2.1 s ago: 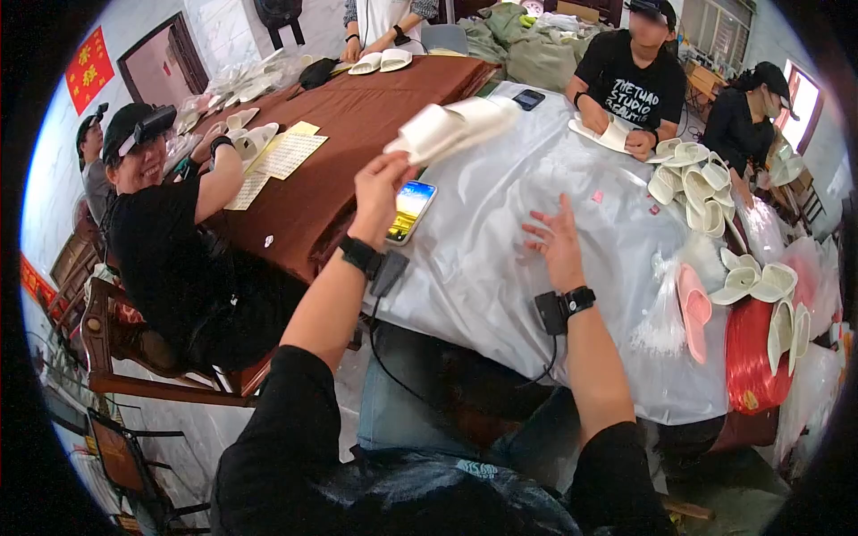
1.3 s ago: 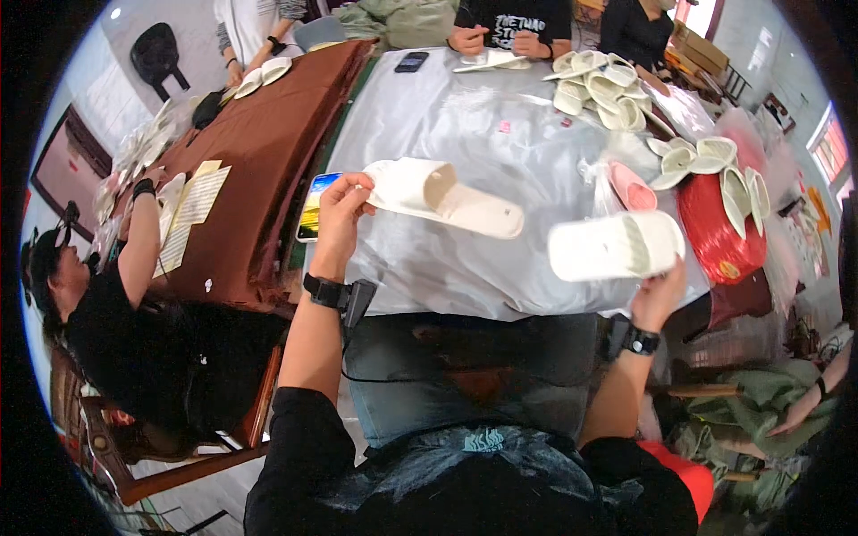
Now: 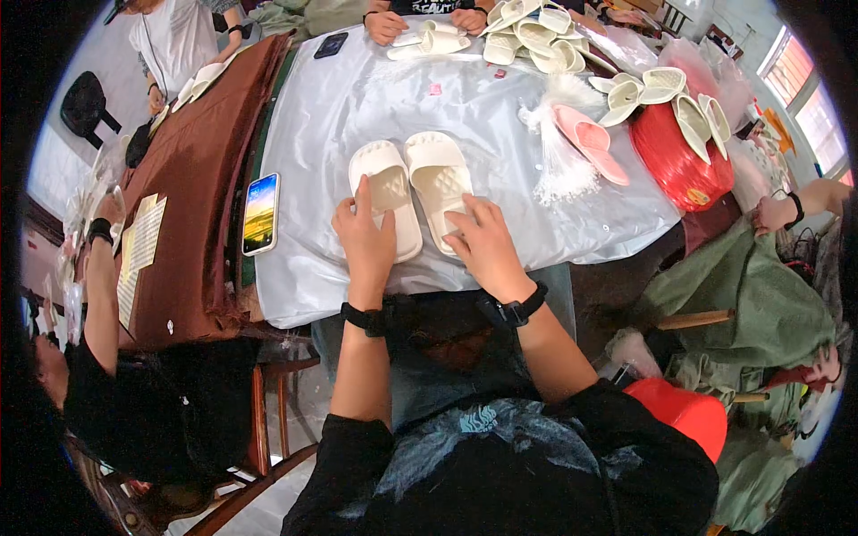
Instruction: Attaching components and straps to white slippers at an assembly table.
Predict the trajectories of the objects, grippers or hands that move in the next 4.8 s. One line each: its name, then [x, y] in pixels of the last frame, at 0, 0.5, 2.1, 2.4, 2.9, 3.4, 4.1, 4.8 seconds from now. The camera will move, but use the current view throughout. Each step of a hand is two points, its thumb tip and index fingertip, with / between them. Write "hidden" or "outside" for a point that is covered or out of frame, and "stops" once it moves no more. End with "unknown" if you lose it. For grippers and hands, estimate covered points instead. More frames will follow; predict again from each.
thin clear plastic tag fastener: hidden hidden [486, 302] [426, 278] [416, 271] [450, 282] [460, 296] [457, 273]
left hand: [384, 214]/[362, 177] [408, 234]/[412, 215] [486, 255]/[497, 260] [405, 253]/[416, 259] [394, 265]/[407, 269] [423, 270]/[443, 273] [444, 262]/[459, 263] [425, 258]/[439, 261]
right hand: [450, 240]/[452, 216] [574, 213]/[581, 217] [496, 371]/[502, 366] [522, 329]/[526, 326] [450, 190]/[455, 188] [470, 312]/[456, 302] [473, 311]/[467, 306] [467, 238]/[462, 252]

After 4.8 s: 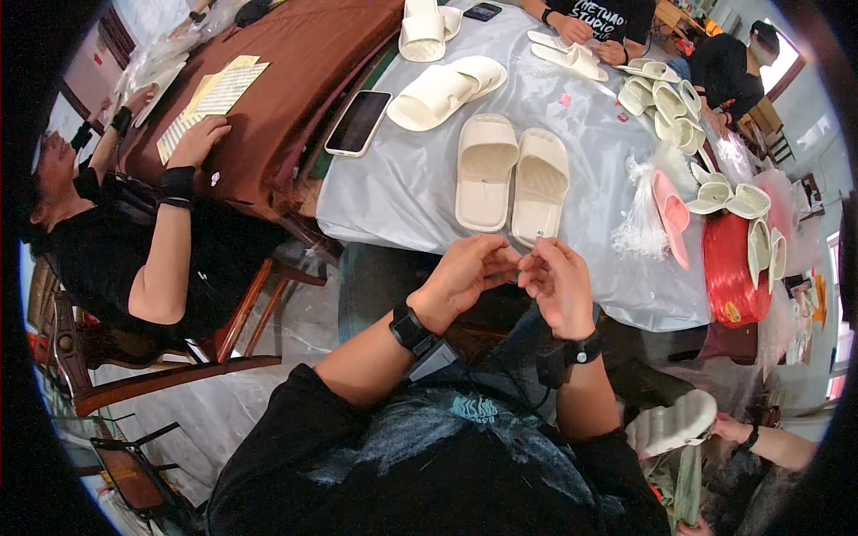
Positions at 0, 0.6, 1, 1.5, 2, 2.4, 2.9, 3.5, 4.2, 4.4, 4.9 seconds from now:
thin clear plastic tag fastener: [520, 265] [512, 234] [505, 253] [524, 254] [522, 234] [518, 220] [516, 214] [511, 211] [513, 189] [511, 199] [519, 178]
left hand: [498, 238]/[507, 247] [475, 228]/[495, 241] [474, 247]/[489, 238] [493, 251]/[501, 224] [493, 194]/[504, 199] [503, 191]/[506, 206] [500, 188]/[499, 202] [471, 185]/[475, 201] [480, 175]/[487, 190] [468, 190]/[482, 206] [481, 164]/[492, 178]
right hand: [546, 239]/[535, 249] [533, 201]/[525, 210] [529, 237]/[520, 247] [557, 223]/[549, 229] [562, 227]/[555, 236] [560, 219]/[541, 220] [557, 209]/[544, 213] [552, 195]/[548, 206] [532, 188]/[533, 200] [536, 196]/[537, 208] [537, 185]/[540, 200]

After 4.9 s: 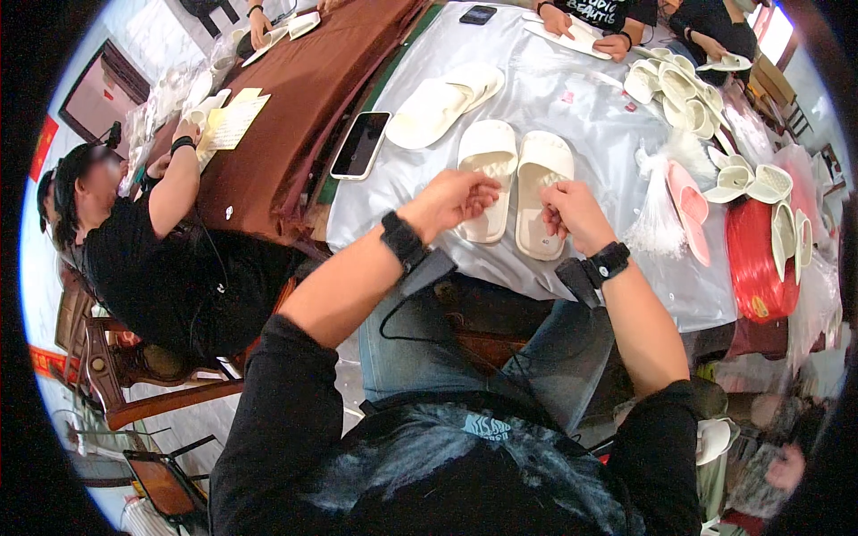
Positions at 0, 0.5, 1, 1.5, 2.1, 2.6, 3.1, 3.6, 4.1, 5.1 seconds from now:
white slipper: [543, 189] [543, 189] [543, 189] [551, 183] [556, 182] stops
thin clear plastic tag fastener: [523, 185] [497, 158] [501, 156] [505, 158] [508, 158] [507, 157] [520, 180] [517, 182] [512, 194] [510, 170]
left hand: [484, 174]/[496, 188] [463, 130]/[458, 139] [476, 136]/[457, 135] [468, 145]/[456, 140] [470, 147]/[465, 140] [470, 127]/[466, 128] [483, 211]/[489, 204] [484, 205]/[488, 196] [484, 205]/[486, 198] [491, 129]/[482, 127]
right hand: [542, 191]/[546, 206] [538, 190]/[546, 196] [534, 190]/[538, 197] [535, 180]/[532, 196] [541, 183]/[547, 188] [542, 184]/[546, 191] [538, 183]/[547, 190] [533, 186]/[545, 186] [520, 237]/[522, 211] [515, 243]/[524, 212]

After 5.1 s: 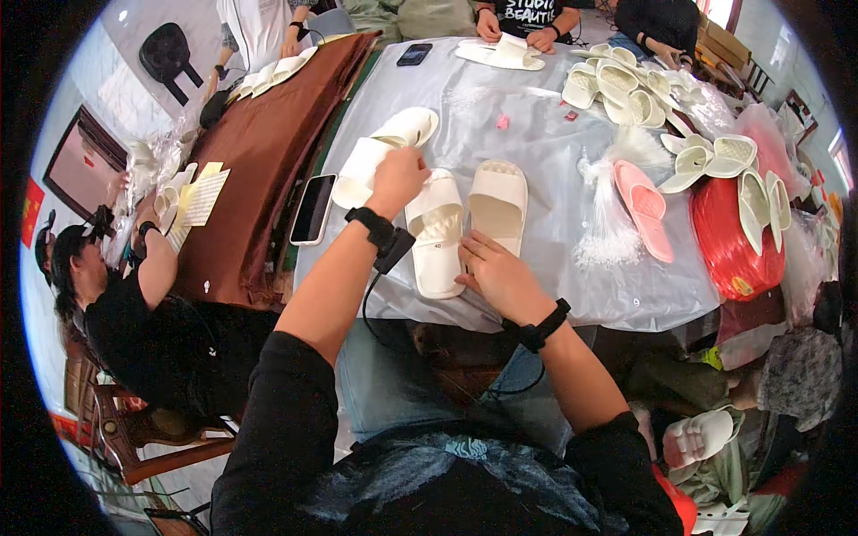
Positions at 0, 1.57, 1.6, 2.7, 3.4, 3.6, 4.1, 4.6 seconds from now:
thin clear plastic tag fastener: [448, 210] hidden hidden [492, 190] [509, 188] [514, 190] [519, 157] [471, 145]
left hand: [426, 173]/[419, 172] [505, 157]/[507, 158] [509, 153]/[512, 153] [497, 167]/[493, 167] [509, 163]/[522, 169] [513, 162]/[514, 165] [500, 139]/[502, 140] [458, 146]/[461, 137]
right hand: [462, 281]/[466, 250] [473, 271]/[469, 255] [477, 269]/[474, 252] [498, 242]/[497, 238] [503, 238]/[501, 233] [503, 238]/[501, 233] [519, 191]/[515, 182] [477, 157]/[475, 154]

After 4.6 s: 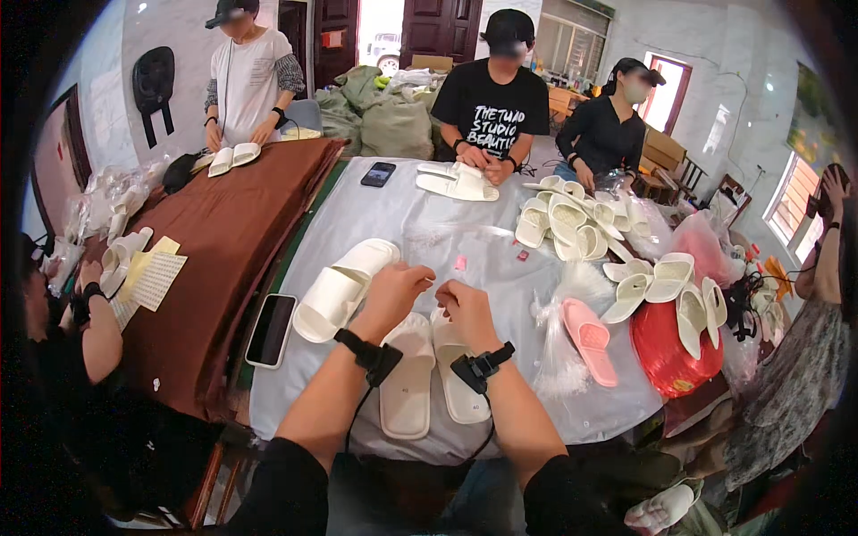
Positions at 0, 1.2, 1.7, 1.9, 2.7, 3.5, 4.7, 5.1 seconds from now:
thin clear plastic tag fastener: [437, 285] [441, 304] [439, 304] [440, 304] [434, 304] stops
left hand: [426, 286]/[429, 277] [436, 306]/[435, 308] [436, 305]/[437, 306] [434, 306]/[436, 308] [435, 307]/[433, 311] [421, 309]/[421, 307] stops

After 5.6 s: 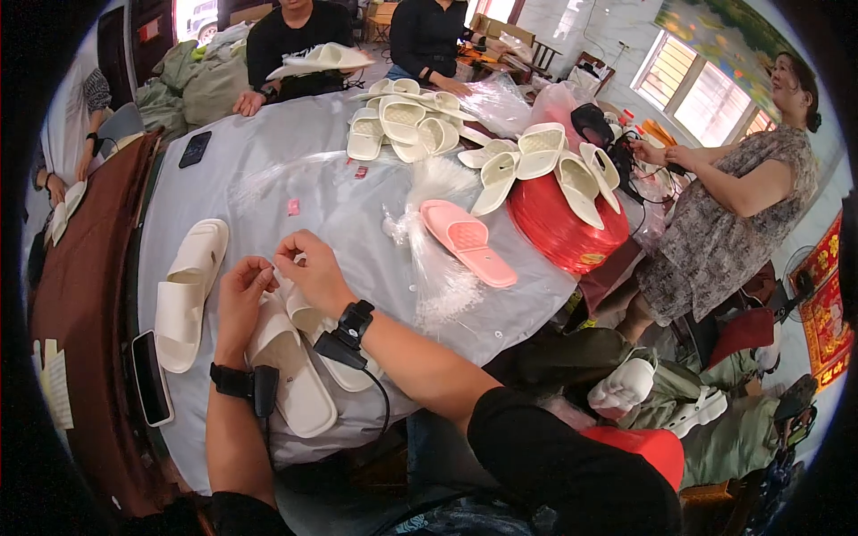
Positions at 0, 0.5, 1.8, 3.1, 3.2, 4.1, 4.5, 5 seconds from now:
thin clear plastic tag fastener: [275, 268] [268, 273] [268, 272] [278, 271] [288, 260] [281, 255] [279, 245] [284, 259]
right hand: [279, 259]/[283, 258] [273, 267]/[278, 264] [270, 267]/[275, 262] [281, 264]/[284, 261] [289, 260]/[291, 258] [291, 252]/[293, 251] [292, 246]/[290, 235] [291, 251]/[290, 244]

